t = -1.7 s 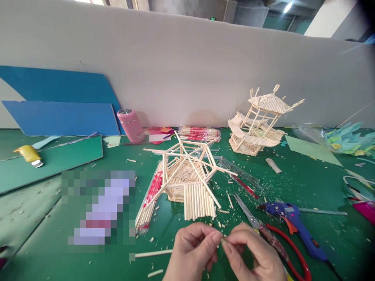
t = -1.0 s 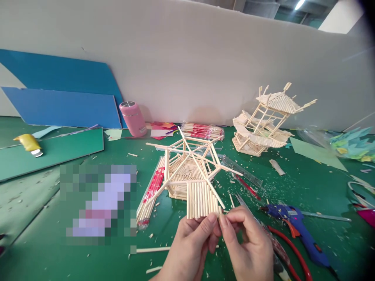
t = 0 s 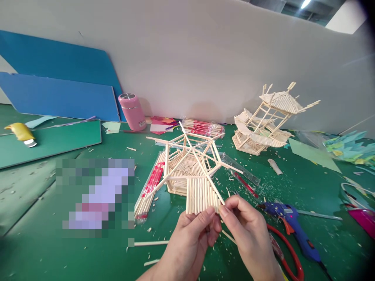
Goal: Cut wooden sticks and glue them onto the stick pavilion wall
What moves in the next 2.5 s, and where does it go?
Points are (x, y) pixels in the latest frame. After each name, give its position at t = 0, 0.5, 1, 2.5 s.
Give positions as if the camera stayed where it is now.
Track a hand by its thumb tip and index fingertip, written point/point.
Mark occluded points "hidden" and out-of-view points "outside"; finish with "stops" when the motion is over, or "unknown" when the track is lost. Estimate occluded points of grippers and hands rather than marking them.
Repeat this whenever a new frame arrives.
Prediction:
short wooden stick piece: (218, 209) (218, 209) (218, 210) (221, 238)
left hand: (216, 208)/(222, 225) (216, 207)/(221, 225) (218, 206)/(220, 221) (222, 236)/(222, 242)
right hand: (219, 206)/(221, 221) (222, 211)/(222, 223) (222, 211)/(222, 224) (220, 241)/(229, 259)

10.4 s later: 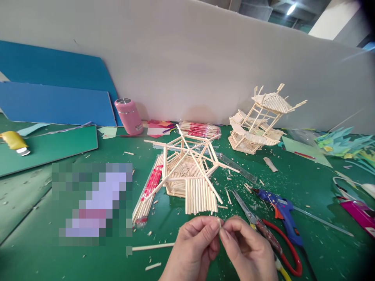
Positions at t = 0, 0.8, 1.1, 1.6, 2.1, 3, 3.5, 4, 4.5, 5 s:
short wooden stick piece: (220, 222) (219, 208) stops
left hand: (220, 222)/(222, 229) (217, 214)/(217, 217) (217, 213)/(216, 218) (215, 210)/(215, 224) (214, 207)/(213, 230) (214, 207)/(213, 229) (211, 219)/(214, 219) (205, 254)/outside (197, 251)/(200, 250) (199, 250)/(202, 252)
right hand: (220, 230)/(221, 243) (220, 210)/(221, 222) (220, 210)/(220, 219) (220, 210)/(220, 217) (220, 209)/(220, 218) (220, 210)/(219, 218) (244, 208)/(241, 210) (226, 210)/(223, 211) (212, 193)/(213, 191) (216, 197)/(215, 199)

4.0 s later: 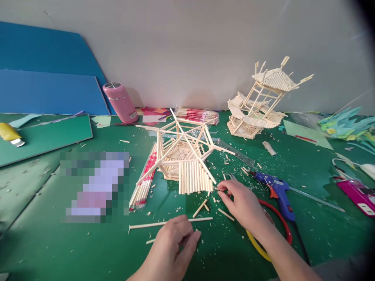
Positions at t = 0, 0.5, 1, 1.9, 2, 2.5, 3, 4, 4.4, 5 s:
red and yellow handled scissors: (262, 215) (262, 215) (262, 215) (262, 215) (262, 215) (262, 215) (262, 215) (262, 215) (262, 215) (255, 208)
tiny wooden stick offcut: hidden hidden hidden (214, 210) (217, 213) (216, 217) (218, 214) (219, 222) (219, 227) (205, 207)
left hand: (199, 230)/(192, 255) (191, 227)/(195, 227) (194, 226)/(197, 228) (201, 222)/(206, 231) (208, 220)/(213, 226) (217, 216)/(215, 231) (210, 210)/(210, 223) (222, 223)/(219, 231) (219, 225)/(217, 233) (206, 204)/(206, 212)
right hand: (221, 192)/(218, 193) (208, 177)/(209, 175) (212, 181)/(211, 182) (215, 207)/(220, 213) (216, 211)/(220, 216) (218, 214)/(219, 218) (219, 209)/(219, 217) (228, 223)/(220, 212) (222, 226)/(217, 226) (268, 233)/(266, 212)

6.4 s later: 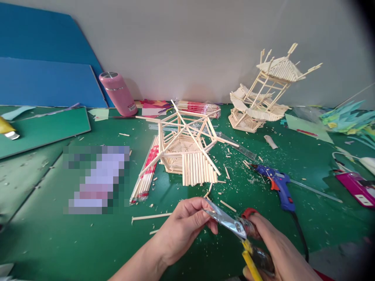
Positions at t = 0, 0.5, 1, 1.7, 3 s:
red and yellow handled scissors: (245, 237) (248, 239) (248, 240) (255, 207) (256, 195)
tiny wooden stick offcut: (209, 210) (210, 216) (213, 219) (219, 213) (223, 199)
left hand: (215, 212)/(218, 217) (214, 216)/(222, 219) (216, 215)/(220, 228) (220, 211)/(219, 221) (227, 198)/(227, 219)
right hand: (251, 260)/(244, 217) (250, 258)/(251, 244) (247, 255)/(248, 245) (265, 227)/(263, 217) (229, 206)/(225, 204)

